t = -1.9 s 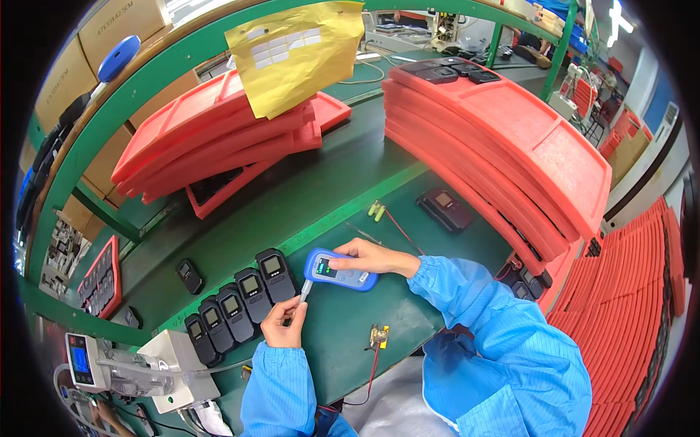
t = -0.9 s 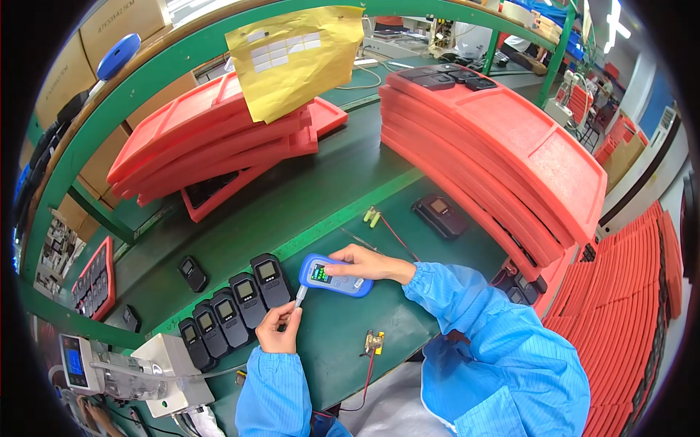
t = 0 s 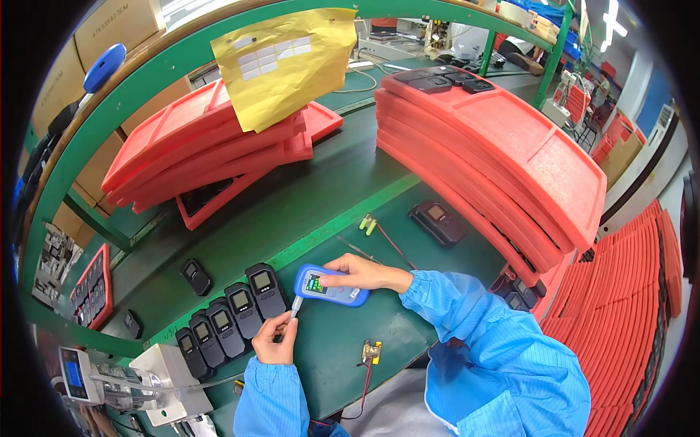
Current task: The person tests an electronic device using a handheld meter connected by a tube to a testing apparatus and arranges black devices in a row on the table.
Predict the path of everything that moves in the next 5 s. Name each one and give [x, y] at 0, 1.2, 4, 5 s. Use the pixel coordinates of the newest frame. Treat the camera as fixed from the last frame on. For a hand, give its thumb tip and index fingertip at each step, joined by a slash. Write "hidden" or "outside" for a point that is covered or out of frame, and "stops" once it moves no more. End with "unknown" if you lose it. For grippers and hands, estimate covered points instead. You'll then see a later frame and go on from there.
blue handheld meter: [330, 285] [332, 263] stops
right hand: [321, 281]/[320, 287] [330, 244]/[316, 256] stops

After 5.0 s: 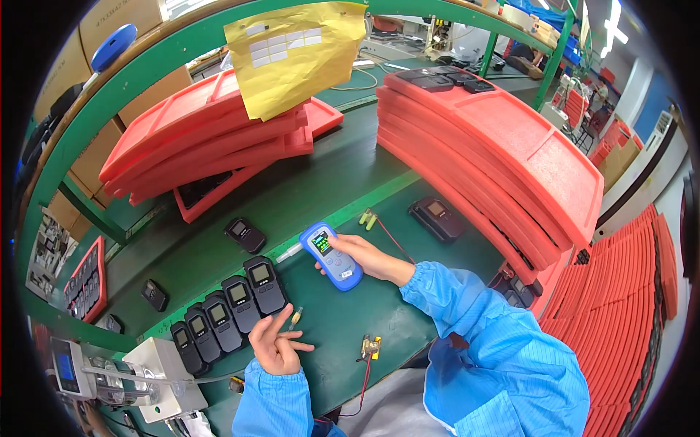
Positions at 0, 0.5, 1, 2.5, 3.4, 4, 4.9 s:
blue handheld meter: [331, 257] hidden hidden [331, 255] [337, 234] [342, 229] [344, 227]
clear tube with brass tip: [223, 377] [223, 377] [223, 378] [225, 376] [283, 356] [353, 325] [353, 325]
black device with screen: [245, 235] [245, 235] [245, 235] [245, 235] [306, 214] [250, 238] [196, 263]
black device with screen: [154, 295] [154, 295] [154, 295] [154, 295] [154, 295] [182, 280] [204, 269]
left hand: [276, 337]/[263, 315] [277, 337]/[270, 316] [281, 336]/[279, 319] [295, 339]/[302, 335] [301, 198]/[280, 188] [203, 233]/[178, 214] [191, 252]/[170, 244]

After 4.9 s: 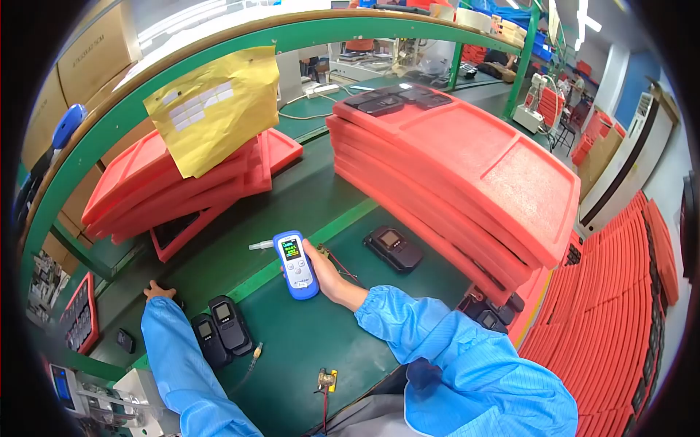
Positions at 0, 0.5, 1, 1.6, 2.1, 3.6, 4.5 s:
black device with screen: [173, 299] [223, 263] [258, 311] [251, 315] stops
black device with screen: [178, 306] [228, 285] [266, 328] [265, 332] [265, 332] hidden hidden
black device with screen: [126, 340] [126, 340] [126, 340] [131, 331] [134, 328] [229, 320] [226, 310]
left hand: [170, 289]/[151, 281] [231, 265]/[220, 240] [270, 311]/[251, 287] [156, 287]/[140, 275] [144, 329]/[130, 324] [263, 338]/[249, 318] [258, 318]/[256, 307]

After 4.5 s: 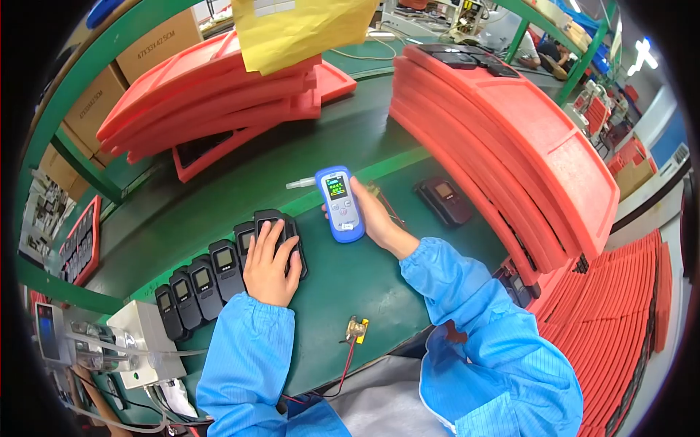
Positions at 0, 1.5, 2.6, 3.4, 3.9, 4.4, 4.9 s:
blue handheld meter: [340, 204] [339, 204] [340, 204] [330, 210] [317, 228] [316, 223] [317, 103]
black device with screen: [270, 235] [271, 233] [270, 234] [269, 235] [266, 236] [260, 258] [260, 258]
right hand: [354, 176]/[329, 188] [353, 179]/[328, 189] [351, 179]/[328, 190] [324, 222]/[322, 195] [324, 252]/[316, 215] [322, 251]/[318, 219] [310, 181]/[309, 100]

